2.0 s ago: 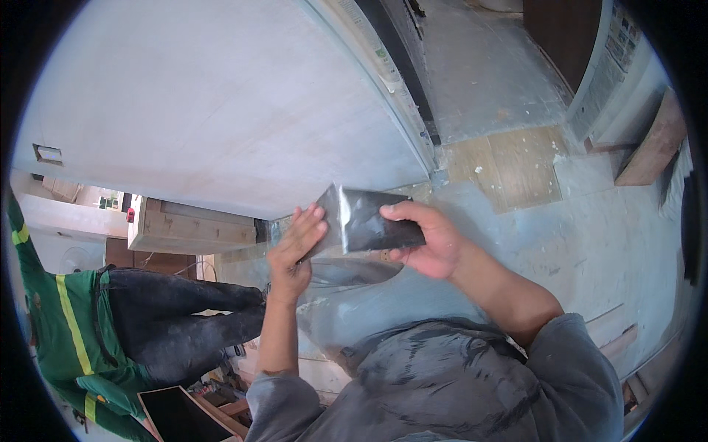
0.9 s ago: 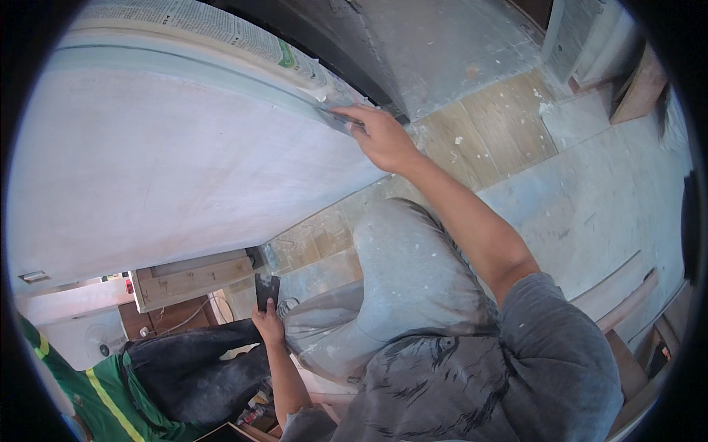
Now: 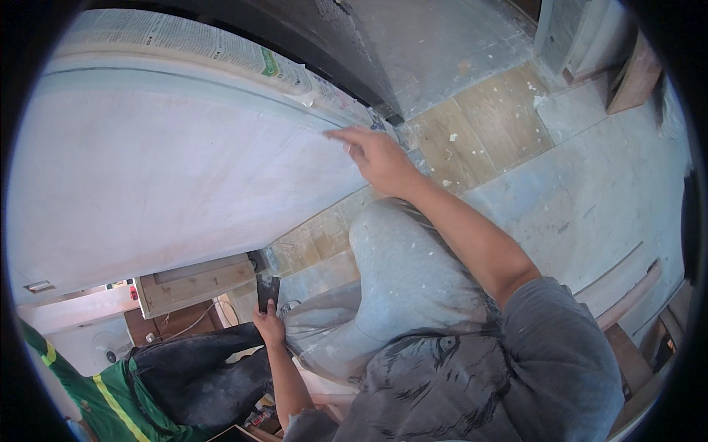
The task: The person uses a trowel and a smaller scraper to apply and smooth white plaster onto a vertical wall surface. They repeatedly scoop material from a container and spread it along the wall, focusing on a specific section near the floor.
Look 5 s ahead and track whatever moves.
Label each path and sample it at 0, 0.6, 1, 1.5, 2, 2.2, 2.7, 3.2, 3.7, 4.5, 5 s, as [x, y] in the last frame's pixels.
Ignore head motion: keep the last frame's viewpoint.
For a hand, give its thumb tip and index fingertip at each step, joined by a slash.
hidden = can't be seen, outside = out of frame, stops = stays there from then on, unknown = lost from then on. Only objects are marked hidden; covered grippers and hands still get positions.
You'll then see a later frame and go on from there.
wide mottled steel scraper blade: [268, 292] [268, 293] [276, 260] [304, 221] [303, 229] [280, 271] [273, 290] [274, 286] [273, 290] [275, 297] [276, 300]
smaller dark steel scraper blade: [337, 137] [312, 120] [337, 157] [366, 180] [374, 173] [355, 127] [335, 129] [337, 137] [341, 130] [354, 134] [351, 139]
left hand: [270, 300]/[272, 298] [270, 299]/[272, 298] [269, 273]/[271, 263] [292, 240]/[291, 217] [296, 261]/[303, 232] [278, 287]/[279, 267] [276, 300]/[273, 289] [277, 297]/[274, 288] [275, 302]/[274, 292] [277, 308]/[274, 300] [278, 310]/[277, 301]
right hand: [350, 150]/[331, 138] [334, 136]/[319, 118] [350, 171]/[331, 156] [381, 187]/[361, 169] [385, 164]/[380, 162] [368, 137]/[353, 124] [351, 131]/[335, 117] [355, 150]/[337, 133] [357, 137]/[342, 124] [371, 141]/[354, 128] [366, 150]/[351, 133]

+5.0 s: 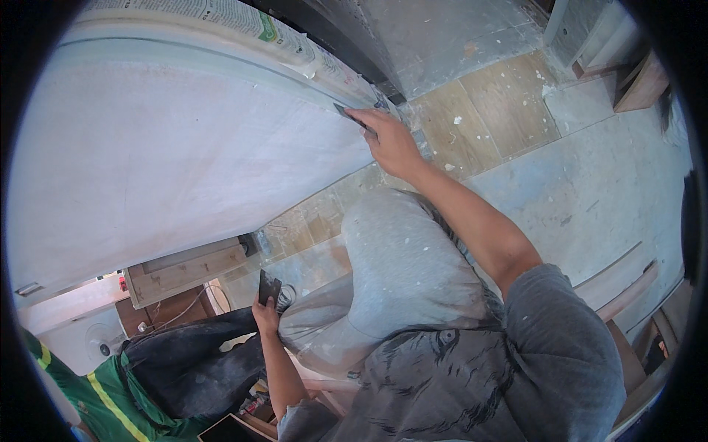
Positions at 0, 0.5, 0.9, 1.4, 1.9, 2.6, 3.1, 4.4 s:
wide mottled steel scraper blade: [269, 287] [266, 288] [267, 284] [284, 229] [314, 190] [272, 286] stops
smaller dark steel scraper blade: [352, 117] [342, 111] [337, 105] [364, 142] [405, 160] [363, 114] [354, 116] [376, 133]
left hand: [271, 298]/[269, 287] [268, 297]/[267, 287] [269, 294]/[266, 284] [274, 242]/[276, 232] [317, 210]/[312, 185] [271, 294]/[270, 282] stops
right hand: [368, 130]/[352, 111] [367, 120]/[349, 103] [359, 119]/[342, 101] [377, 154]/[356, 127] [412, 163]/[398, 154] [379, 121]/[363, 108] [370, 128]/[354, 111] [387, 143]/[372, 126]

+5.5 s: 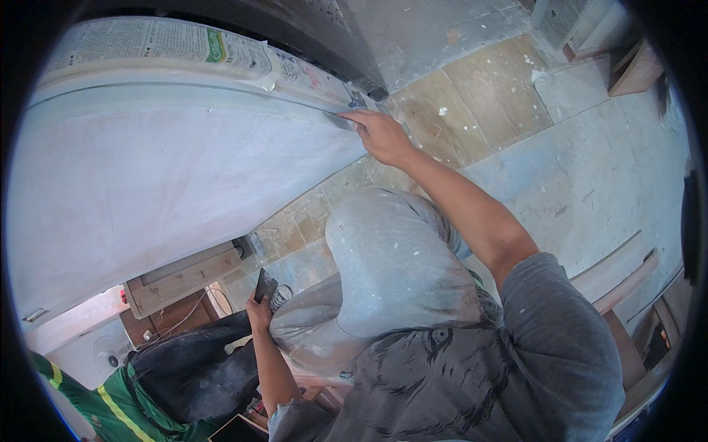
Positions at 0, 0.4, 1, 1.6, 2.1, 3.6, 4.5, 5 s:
wide mottled steel scraper blade: [265, 286] [267, 284] [264, 286] [249, 247] [304, 152] [246, 75] [298, 85] [308, 65]
smaller dark steel scraper blade: [344, 120] [346, 129] [337, 118] [346, 140] [387, 170] [379, 41] [398, 52] [397, 48]
left hand: [266, 297]/[265, 288] [267, 298]/[266, 288] [265, 296]/[263, 285] [244, 257]/[242, 242] [286, 158]/[310, 132] [241, 86]/[218, 57] [334, 84]/[285, 57] [346, 82]/[303, 42]
right hand: [358, 125]/[344, 114] [358, 143]/[342, 123] [357, 124]/[340, 112] [361, 164]/[334, 133] [438, 204]/[343, 238] [371, 32]/outside [385, 40]/[388, 6] [384, 48]/[381, 12]

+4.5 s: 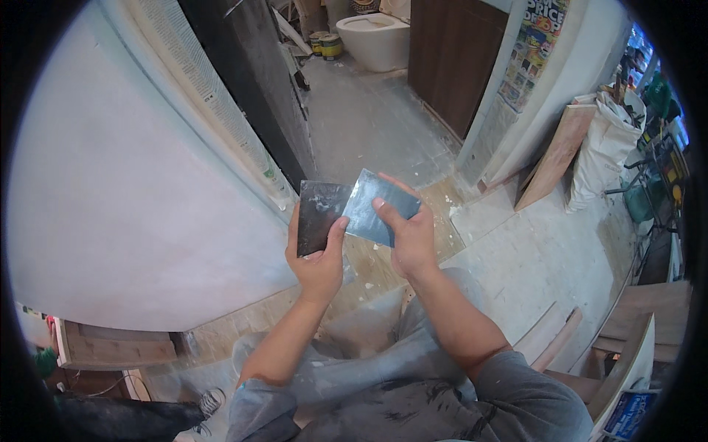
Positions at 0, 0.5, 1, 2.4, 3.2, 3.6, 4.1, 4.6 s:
wide mottled steel scraper blade: [321, 215] [326, 204] [309, 200] [330, 206] [321, 208] [333, 233] [338, 232] [333, 203]
smaller dark steel scraper blade: [379, 208] [378, 205] [356, 209] [380, 205] [378, 184] [374, 187] [384, 221] [381, 185]
left hand: [343, 220]/[316, 194] [348, 220]/[324, 187] [331, 225]/[320, 199] [332, 208]/[336, 196] [316, 204]/[327, 210] [325, 215]/[339, 229] [334, 210]/[346, 227] [332, 205]/[327, 196]
right hand: [376, 201]/[378, 178] [373, 205]/[373, 180] [355, 209]/[352, 183] [372, 208]/[367, 183] [378, 200]/[370, 178] [376, 193]/[372, 176] [394, 185]/[383, 189] [385, 190]/[392, 174]

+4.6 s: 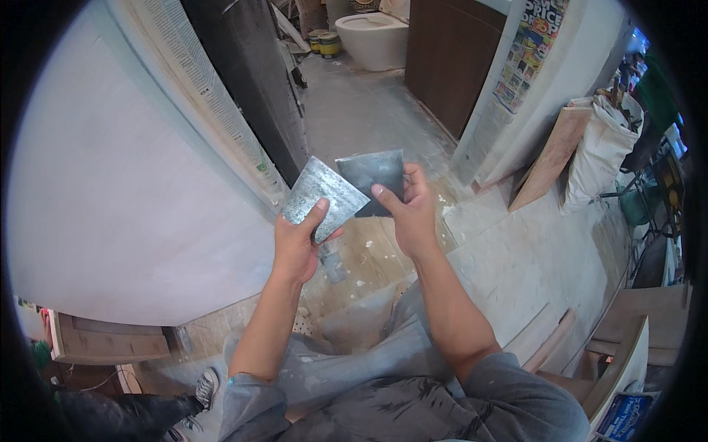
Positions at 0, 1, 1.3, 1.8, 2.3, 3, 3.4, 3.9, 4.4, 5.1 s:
wide mottled steel scraper blade: [324, 198] [321, 206] [304, 195] [351, 151] [326, 188] [233, 300] hidden hidden hidden hidden
smaller dark steel scraper blade: [373, 180] [362, 229] [369, 242] [368, 204] [384, 249] outside hidden hidden hidden hidden
left hand: [323, 200]/[319, 190] [320, 202]/[323, 197] [310, 194]/[307, 188] [351, 150]/[348, 154] [316, 197]/[327, 178] [207, 289]/[267, 290] unknown
right hand: [376, 185]/[384, 170] [353, 228]/[354, 221] [368, 242]/[369, 221] [375, 211]/[374, 195] [387, 242]/[390, 241] outside unknown

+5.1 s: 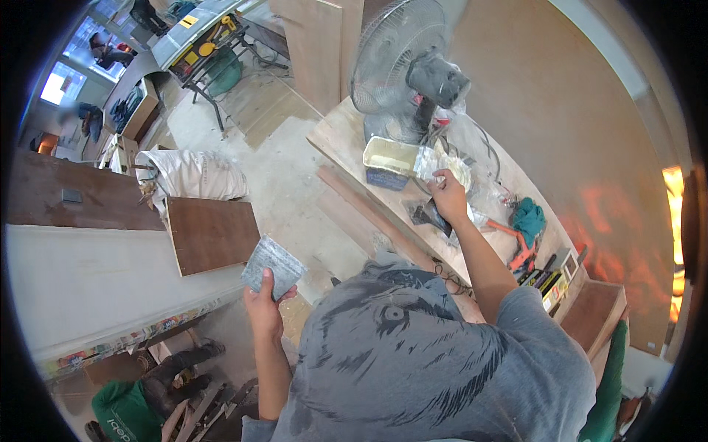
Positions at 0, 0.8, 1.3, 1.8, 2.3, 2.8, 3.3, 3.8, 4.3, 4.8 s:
wide mottled steel scraper blade: [273, 267] [318, 222] [369, 166] [375, 168] [378, 161] [374, 145] [339, 146] [254, 208] [219, 284] [235, 359]
smaller dark steel scraper blade: [438, 217] [422, 184] [470, 170] [483, 154] [434, 183] [409, 155] [387, 157] [301, 171] [243, 223] [217, 273]
plaster-coated stirring stick: hidden [407, 152] [433, 138] [441, 141] [413, 154] hidden hidden hidden hidden hidden
left hand: [265, 269]/[269, 266] [316, 219]/[314, 219] [365, 158]/[368, 159] [367, 160]/[373, 162] [369, 157]/[376, 160] [364, 136]/[369, 143] [325, 138]/[327, 138] [239, 215]/[247, 200] [206, 292]/[208, 274] [228, 369]/[229, 355]
right hand: [431, 188]/[433, 180] [401, 152]/[404, 150] [454, 125]/[451, 135] [477, 127]/[467, 136] [431, 158]/[434, 162] [416, 154]/[410, 150] [381, 169]/[370, 130] [315, 189]/[291, 164] [255, 233]/[232, 210] [221, 280]/[216, 275]

